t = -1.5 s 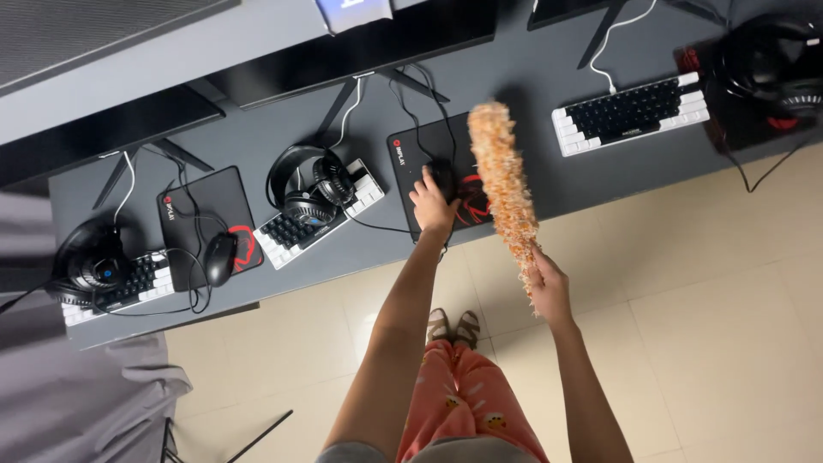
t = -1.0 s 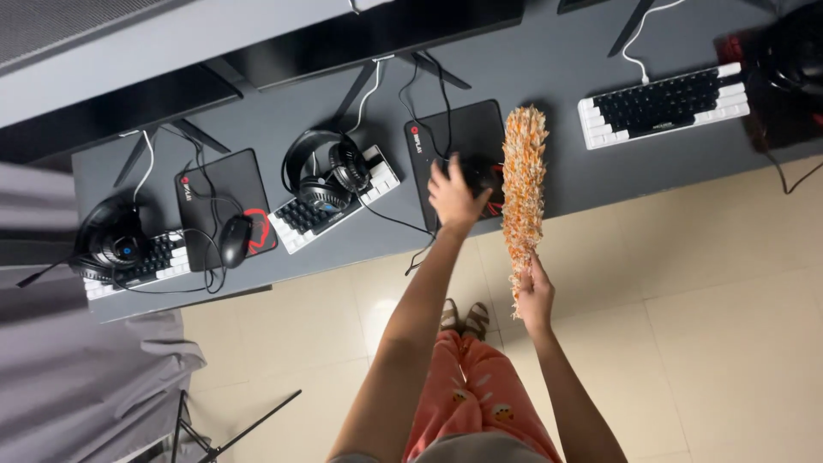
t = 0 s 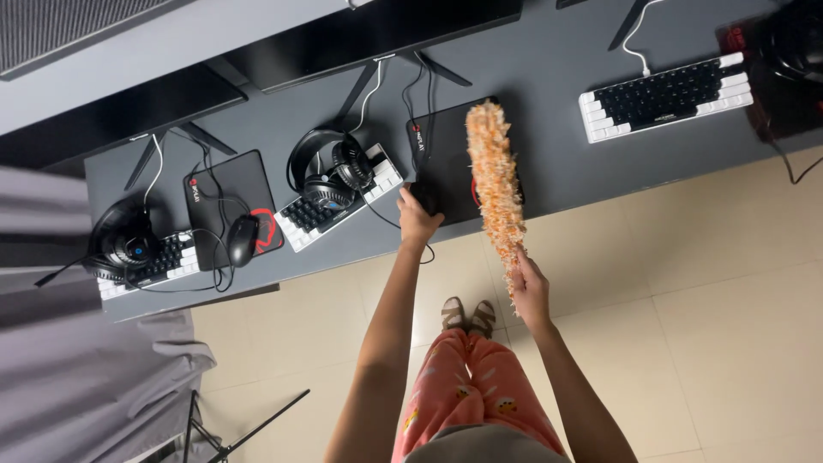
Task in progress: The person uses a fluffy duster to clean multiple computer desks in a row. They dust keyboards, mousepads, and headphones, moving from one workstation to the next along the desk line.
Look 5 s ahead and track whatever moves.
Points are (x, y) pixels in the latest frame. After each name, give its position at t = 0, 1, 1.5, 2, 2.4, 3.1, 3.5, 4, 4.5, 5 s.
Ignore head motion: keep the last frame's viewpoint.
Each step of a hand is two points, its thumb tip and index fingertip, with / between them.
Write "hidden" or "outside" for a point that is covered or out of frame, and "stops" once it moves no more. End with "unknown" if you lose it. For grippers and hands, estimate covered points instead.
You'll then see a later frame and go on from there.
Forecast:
orange fluffy duster: (496, 193) (485, 154) (555, 177) (555, 195) (513, 215) (490, 137) (440, 105) (451, 95) (480, 79) (555, 62)
black wired mouse: (422, 197) (401, 195) (409, 201) (440, 184) (432, 120) (409, 127) (395, 147) (410, 132) (435, 159) (427, 188)
black mousepad with red dragon logo: (453, 161) (453, 161) (453, 161) (481, 167) (505, 133) (443, 151) (436, 153) (449, 139) (485, 154) (463, 171)
left hand: (442, 216)/(406, 183) (411, 218)/(384, 179) (429, 220)/(392, 198) (464, 200)/(426, 200) (425, 123)/(440, 115) (399, 141)/(414, 121) (384, 156)/(397, 135) (395, 141)/(413, 115) (431, 160)/(439, 147) (448, 194)/(426, 194)
right hand: (515, 268)/(519, 244) (500, 231)/(502, 206) (543, 249)/(552, 226) (555, 280)/(562, 247) (527, 295)/(526, 279) (490, 221)/(492, 193) (464, 183)/(459, 183) (469, 149)/(473, 134) (522, 119)/(516, 102) (538, 135)/(535, 111)

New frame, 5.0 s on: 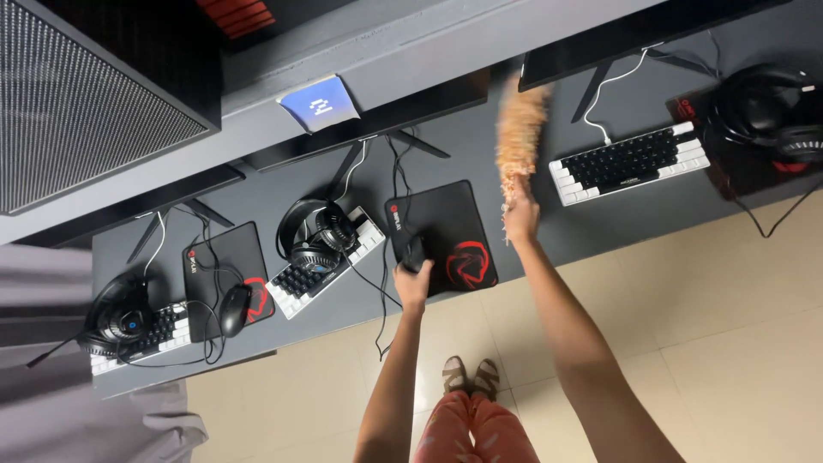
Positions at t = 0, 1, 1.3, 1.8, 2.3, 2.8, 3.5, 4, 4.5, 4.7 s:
orange fluffy duster: (519, 139) (541, 221) (583, 227) (747, 205) (733, 197) (765, 218) (552, 205) (568, 127) (617, 101) (509, 152)
black wired mouse: (413, 253) (447, 238) (444, 247) stops
black mousepad with red dragon logo: (441, 239) (453, 225) stops
black and white keyboard: (629, 163) (629, 163) (629, 163) (606, 167) (605, 168) (632, 164) (642, 153) (660, 148) stops
left hand: (430, 260)/(410, 260) (464, 261)/(428, 233) (519, 254)/(504, 223) (614, 215)/(580, 180) (621, 203)/(610, 146) (656, 199)/(602, 170) (650, 213)/(600, 180) (652, 205)/(614, 161) stops
right hand: (512, 203)/(506, 181) (549, 302)/(556, 271) (605, 316)/(611, 291) (742, 287)/(755, 257) (759, 284)/(763, 263) (767, 304)/(779, 278) (657, 253)/(644, 237) (609, 187)/(605, 184) (598, 176)/(601, 165) (574, 187)/(574, 182)

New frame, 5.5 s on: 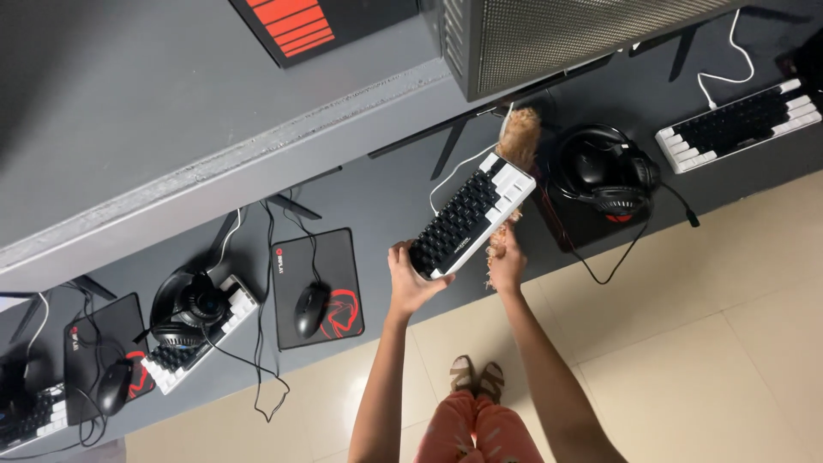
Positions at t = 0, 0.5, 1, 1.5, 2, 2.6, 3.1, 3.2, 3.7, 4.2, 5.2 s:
orange fluffy duster: (516, 154) (467, 159) (516, 139) (485, 147) (456, 166) (524, 204) (625, 220) (665, 214) (785, 202) (660, 209) (685, 190)
black and white keyboard: (469, 217) (472, 215) (475, 213) (472, 219) (466, 221) (462, 238) stops
black headset with microphone: (604, 170) (604, 170) (604, 170) (604, 170) (604, 170) (604, 170) (604, 170) (604, 170) (620, 166) (525, 214) (438, 228)
left hand: (450, 277)/(417, 243) (454, 276)/(417, 244) (458, 277)/(421, 244) (457, 277)/(418, 246) (452, 278)/(414, 246) (446, 286)/(414, 245) (484, 268)/(455, 221) (533, 260)/(514, 217) (663, 211)/(644, 181) (575, 253)/(545, 234) (605, 227)/(590, 214)
right hand: (492, 247)/(493, 222) (499, 240)/(496, 223) (492, 220)/(496, 211) (482, 235)/(484, 227) (489, 252)/(493, 224) (544, 282)/(546, 261) (620, 314)/(630, 289) (653, 309)/(664, 285) (790, 286)/(798, 262) (697, 275)/(693, 254) (701, 262)/(704, 242)

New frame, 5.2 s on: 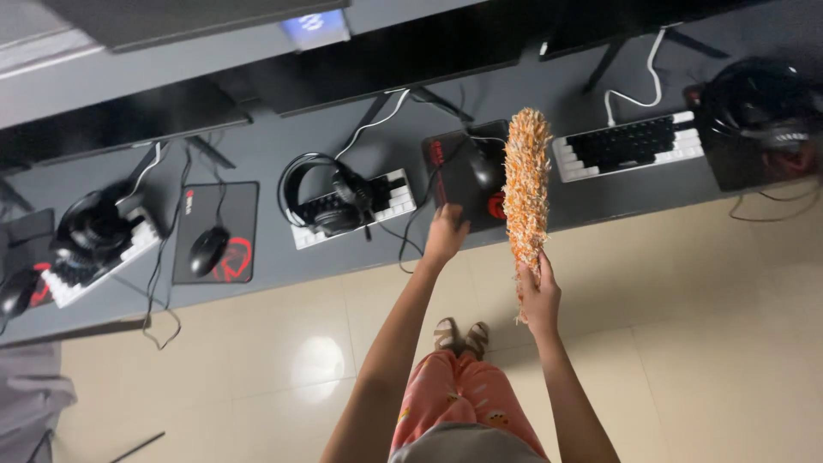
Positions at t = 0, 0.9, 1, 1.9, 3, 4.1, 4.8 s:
orange fluffy duster: (527, 199) (507, 195) (537, 184) (504, 189) (517, 228) (483, 235) (538, 166)
black wired mouse: (484, 168) (456, 178) (439, 187) (423, 222) (436, 217) stops
black mousepad with red swirl logo: (473, 180) (473, 180) (473, 180) (473, 180) (479, 178) (448, 153) (471, 152)
left hand: (467, 223)/(458, 208) (474, 201)/(450, 174) (458, 207)/(430, 195) (433, 242)/(406, 233) (455, 217)/(456, 227) (421, 155)/(424, 146) (444, 153)/(448, 149)
right hand: (523, 267)/(536, 250) (539, 267)/(537, 244) (542, 263)/(545, 236) (520, 255)/(525, 232) (529, 297)/(536, 276) (521, 278)/(518, 257) (536, 241)/(545, 219)

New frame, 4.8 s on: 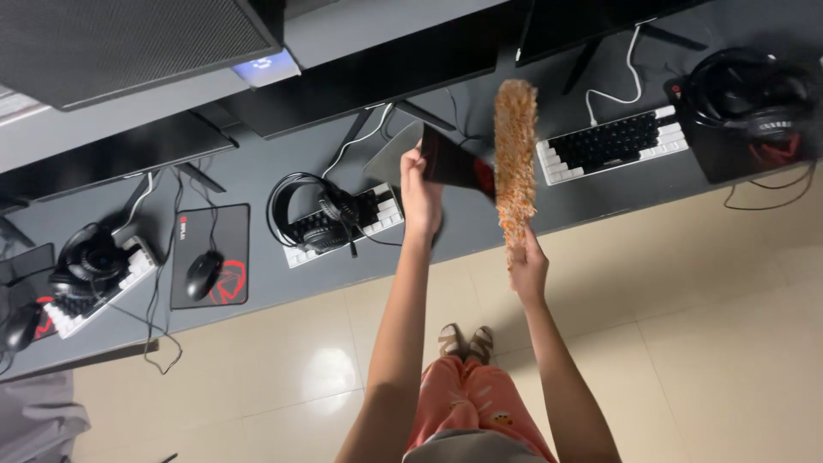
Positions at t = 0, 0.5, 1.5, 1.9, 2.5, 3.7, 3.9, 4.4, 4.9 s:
orange fluffy duster: (516, 167) (554, 201) (538, 182) (456, 131) (445, 125) (460, 114) (538, 102) (512, 151) (528, 210)
black mousepad with red swirl logo: (444, 159) (475, 190) (473, 190) (450, 184) (450, 197) (455, 189) (459, 190) (446, 173) (445, 177)
left hand: (417, 162)/(421, 158) (451, 225)/(440, 219) (472, 147)/(479, 131) (434, 177)/(437, 159) (430, 179)/(431, 157) (459, 163)/(455, 151) (471, 162)/(469, 151) (479, 174)/(462, 132) (471, 217)/(469, 209)
right hand: (520, 242)/(526, 219) (554, 270)/(563, 250) (542, 252)/(550, 231) (500, 166)/(490, 151) (467, 169)/(464, 150) (495, 151)/(495, 133) (512, 158)/(512, 151) (518, 224)/(526, 203) (535, 282)/(541, 255)

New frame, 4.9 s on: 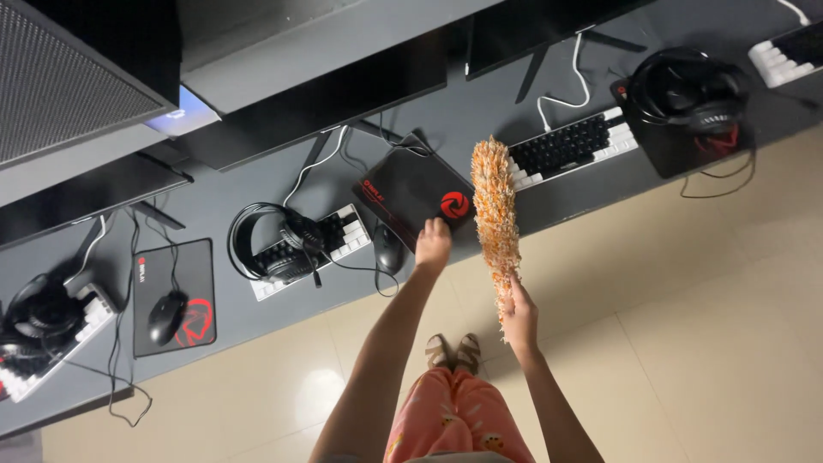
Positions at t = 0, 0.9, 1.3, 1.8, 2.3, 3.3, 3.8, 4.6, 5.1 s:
orange fluffy duster: (496, 225) (447, 234) (441, 248) (479, 229) (485, 213) (630, 179) (671, 190) (597, 141) (502, 113)
black wired mouse: (387, 248) (377, 243) (338, 207) (418, 221) (423, 220) (432, 219) stops
black and white keyboard: (568, 148) (568, 148) (568, 148) (568, 148) (568, 148) (579, 146) (590, 141) (591, 127) (588, 118)
left hand: (442, 235)/(440, 227) (400, 260)/(380, 229) (351, 220)/(324, 207) (430, 239)/(402, 211) (432, 245)/(400, 213) (562, 187)/(540, 134) (570, 187)/(530, 156) (577, 195)/(533, 163) (578, 185)/(532, 157)
right hand: (510, 297)/(513, 269) (475, 309)/(476, 281) (466, 311)/(468, 290) (489, 307)/(489, 283) (504, 290)/(501, 261) (672, 254)/(672, 226) (680, 271)/(686, 247) (596, 184)/(598, 161) (550, 155)/(544, 153)

